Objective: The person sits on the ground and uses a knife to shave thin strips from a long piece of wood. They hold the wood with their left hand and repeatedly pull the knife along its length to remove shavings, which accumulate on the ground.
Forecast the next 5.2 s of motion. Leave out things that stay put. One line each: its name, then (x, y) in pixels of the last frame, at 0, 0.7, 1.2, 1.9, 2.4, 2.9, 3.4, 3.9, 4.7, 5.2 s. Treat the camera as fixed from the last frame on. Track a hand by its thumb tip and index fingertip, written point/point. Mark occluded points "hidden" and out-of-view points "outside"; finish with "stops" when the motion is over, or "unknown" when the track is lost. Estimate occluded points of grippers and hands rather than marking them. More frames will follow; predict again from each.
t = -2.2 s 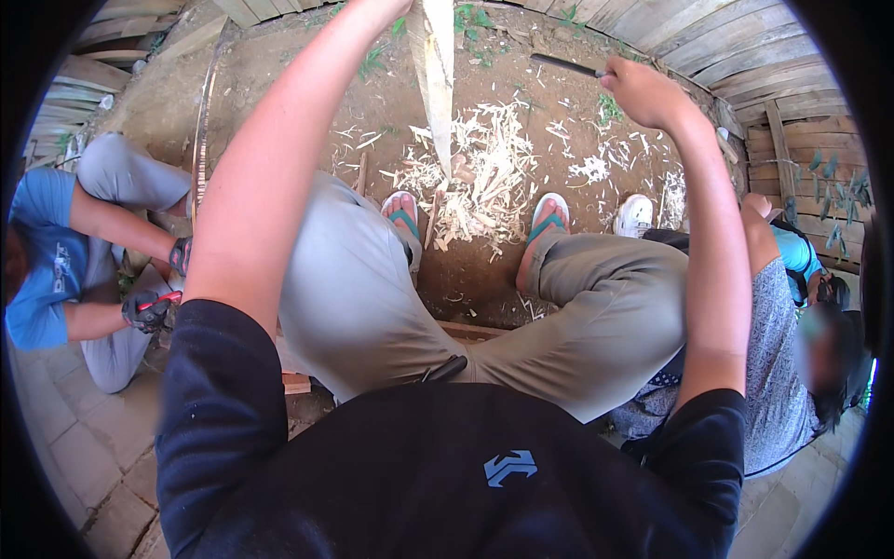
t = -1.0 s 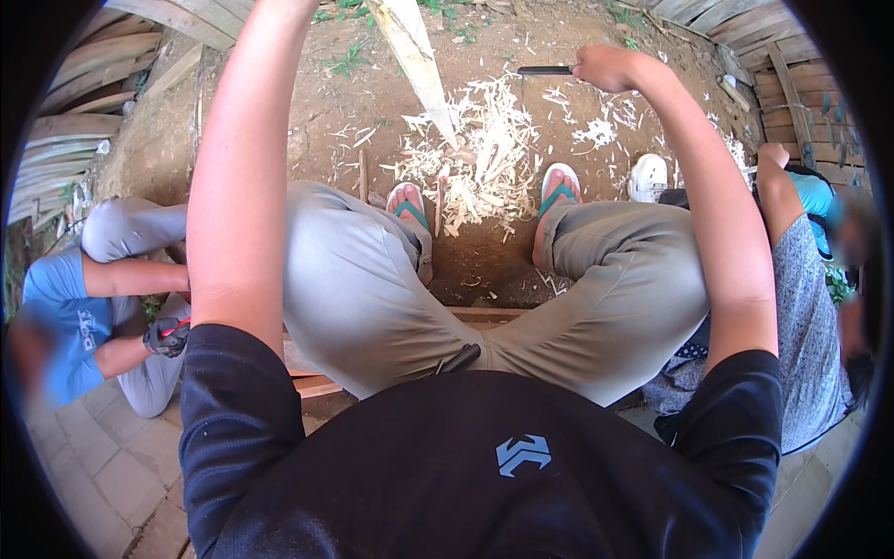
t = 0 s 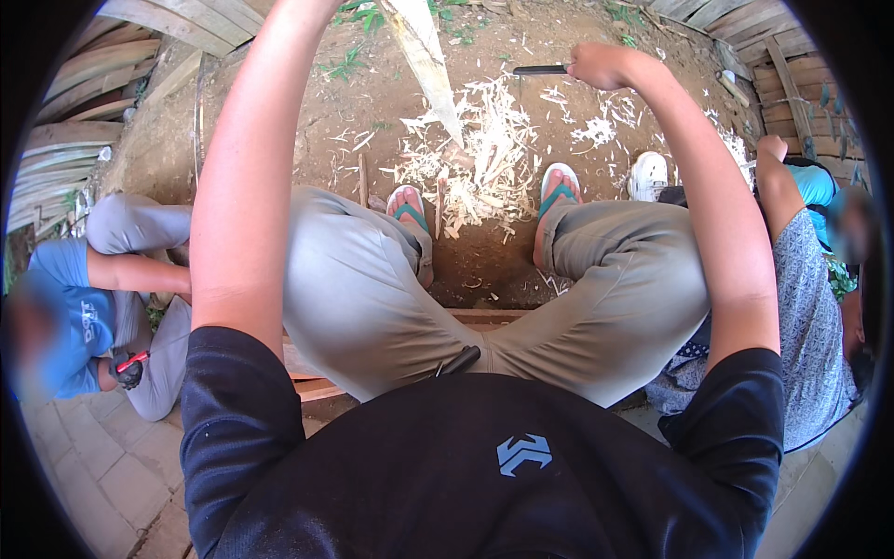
long tapered piece of wood: (423, 53) (421, 54) (417, 53) (415, 32) (413, 30) (402, 22) (384, 33) (384, 26) (398, 11) (384, 14)
dark-bladed knife: (550, 70) (553, 72) (551, 72) (485, 72) (479, 93) (467, 46) (471, 76) (451, 55) (463, 52) (454, 55)
right hand: (567, 70)/(584, 71) (568, 70)/(585, 72) (567, 71)/(584, 74) (516, 63)/(531, 53) (508, 81)/(507, 74) (500, 38)/(500, 33) (491, 73)/(487, 67) (502, 47)/(470, 49) (518, 42)/(477, 46) (514, 48)/(467, 52)

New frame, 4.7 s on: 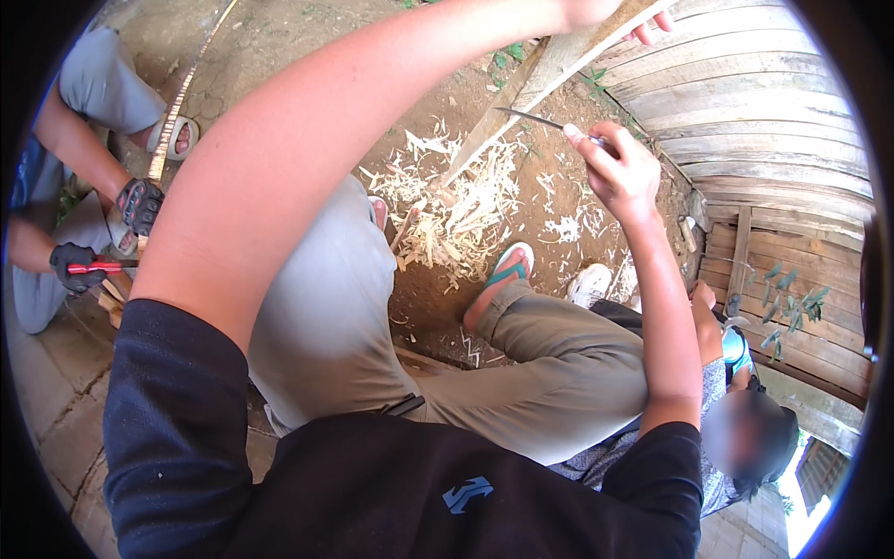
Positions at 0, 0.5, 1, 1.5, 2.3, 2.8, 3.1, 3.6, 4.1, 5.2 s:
long tapered piece of wood: (556, 64) (550, 60) (552, 51) (557, 67) (532, 58) (546, 68) (537, 67) (555, 63) (539, 69) (533, 64)
dark-bladed knife: (543, 122) (535, 119) (580, 102) (590, 84) (588, 74) (570, 71) (566, 64) (543, 100) (572, 74) (557, 87)
right hand: (590, 143)/(564, 128) (583, 145)/(554, 128) (626, 129)/(608, 109) (628, 118)/(618, 96) (635, 115)/(624, 91) (617, 107)/(603, 88) (611, 98)/(598, 80) (599, 123)/(574, 111) (625, 111)/(608, 93) (608, 121)/(583, 101)

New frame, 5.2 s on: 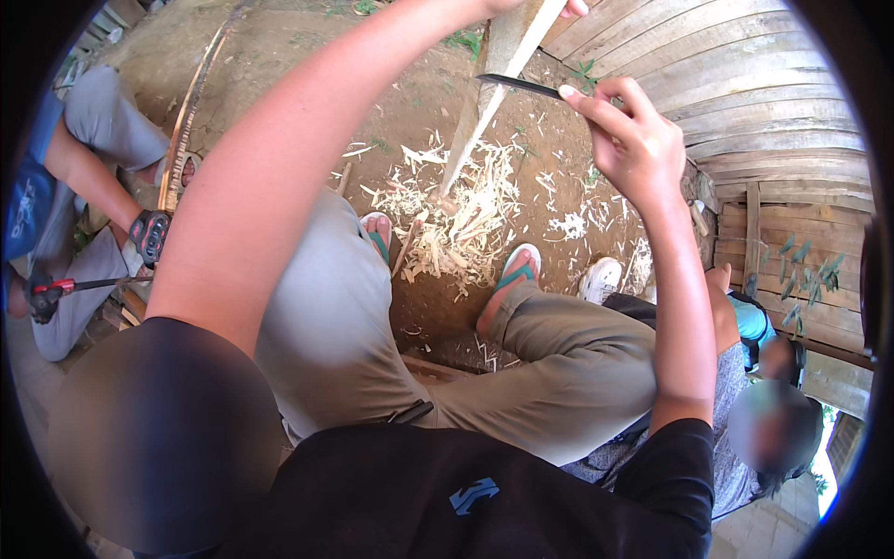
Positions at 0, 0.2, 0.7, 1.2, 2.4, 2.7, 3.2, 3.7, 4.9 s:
long tapered piece of wood: (501, 68) (530, 73) (523, 67) (520, 64) (535, 41) (525, 21) (519, 17) (526, 24) (500, 15)
dark-bladed knife: (534, 88) (491, 129) (500, 129) (501, 129) (559, 152) (566, 134) (521, 64) (509, 70) (525, 69)
right hand: (588, 114)/(559, 97) (554, 145)/(518, 128) (571, 134)/(531, 124) (555, 150)/(526, 136) (598, 165)/(584, 152) (603, 155)/(600, 144) (563, 104)/(550, 85) (564, 103)/(540, 80) (576, 100)/(553, 80)

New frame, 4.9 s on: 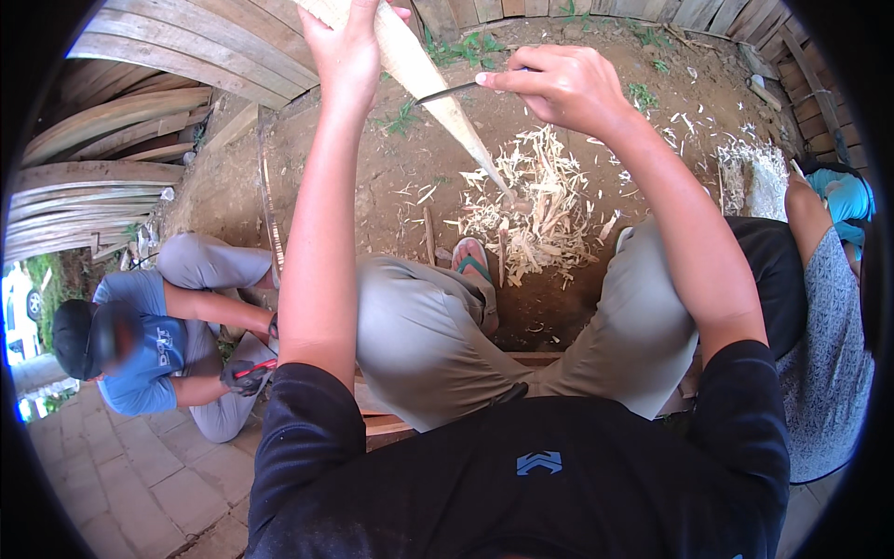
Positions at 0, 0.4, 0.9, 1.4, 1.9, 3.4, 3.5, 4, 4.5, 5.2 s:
long tapered piece of wood: (407, 64) (404, 64) (407, 60) (386, 67) (382, 66) (386, 62) (374, 66) (360, 61) (361, 72) (348, 70)
dark-bladed knife: (458, 89) (448, 91) (418, 123) (438, 99) (436, 93) (441, 92) (439, 96) (437, 123) (475, 144) (463, 100)
left hand: outside outside outside outside/(328, 3) outside outside/(328, 2) outside/(316, 9) (278, 26)/(335, 4) (276, 27)/(340, 13) (257, 39)/(333, 19)
right hand: (521, 79)/(483, 83) (512, 90)/(472, 86) (473, 124)/(443, 119) (499, 103)/(464, 95) (499, 94)/(462, 90) (500, 97)/(467, 93) (499, 96)/(469, 92) (494, 117)/(466, 114) (505, 133)/(491, 131) (516, 94)/(495, 89)

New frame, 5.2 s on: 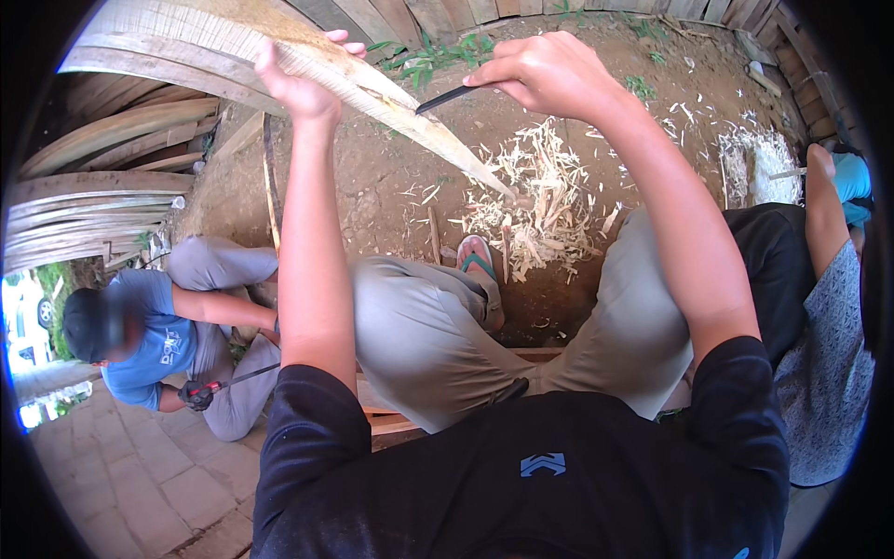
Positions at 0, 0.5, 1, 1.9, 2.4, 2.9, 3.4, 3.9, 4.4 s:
long tapered piece of wood: (339, 74) (342, 69) (349, 72) (377, 75) (362, 75) (354, 75) (343, 72) (347, 71) (358, 73)
dark-bladed knife: (450, 95) (437, 117) (438, 112) (438, 116) (451, 143) (454, 145) (429, 109) (427, 121) (430, 107)
left hand: (253, 49)/(324, 27) (228, 62)/(330, 37) (226, 68)/(323, 40) (251, 48)/(305, 13) (233, 59)/(331, 31) (228, 71)/(320, 41) (226, 68)/(318, 34) (229, 65)/(327, 33) (232, 61)/(319, 25)
right hand: (501, 86)/(479, 83) (486, 102)/(464, 103) (499, 88)/(458, 102) (502, 98)/(454, 106) (502, 116)/(463, 126) (501, 121)/(472, 127) (470, 96)/(454, 100) (474, 104)/(455, 110) (477, 94)/(460, 96)

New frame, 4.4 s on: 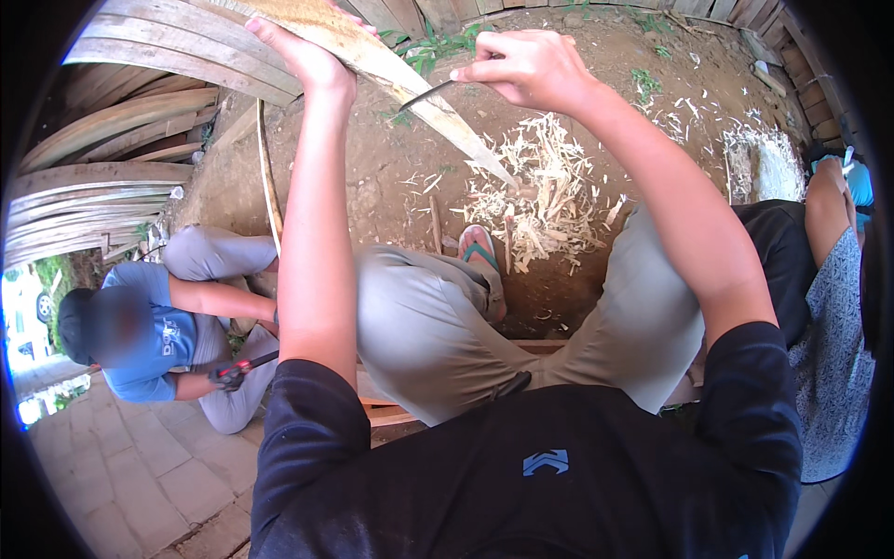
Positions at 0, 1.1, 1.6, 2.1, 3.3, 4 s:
long tapered piece of wood: (363, 55) (337, 29) (334, 42) (368, 32) (314, 62) (310, 62)
dark-bladed knife: (436, 89) (469, 122) (479, 135) (501, 142) (480, 143) (476, 137)
left hand: (235, 41)/(324, 7) (279, 1)/outside (264, 22)/(286, 9) (300, 27)/outside (218, 81)/(283, 14) (217, 81)/(272, 15)
right hand: (485, 78)/(467, 79) (493, 182)/(485, 145) (507, 202)/(493, 161) (511, 173)/(508, 147) (486, 167)/(477, 149) (484, 170)/(474, 151)

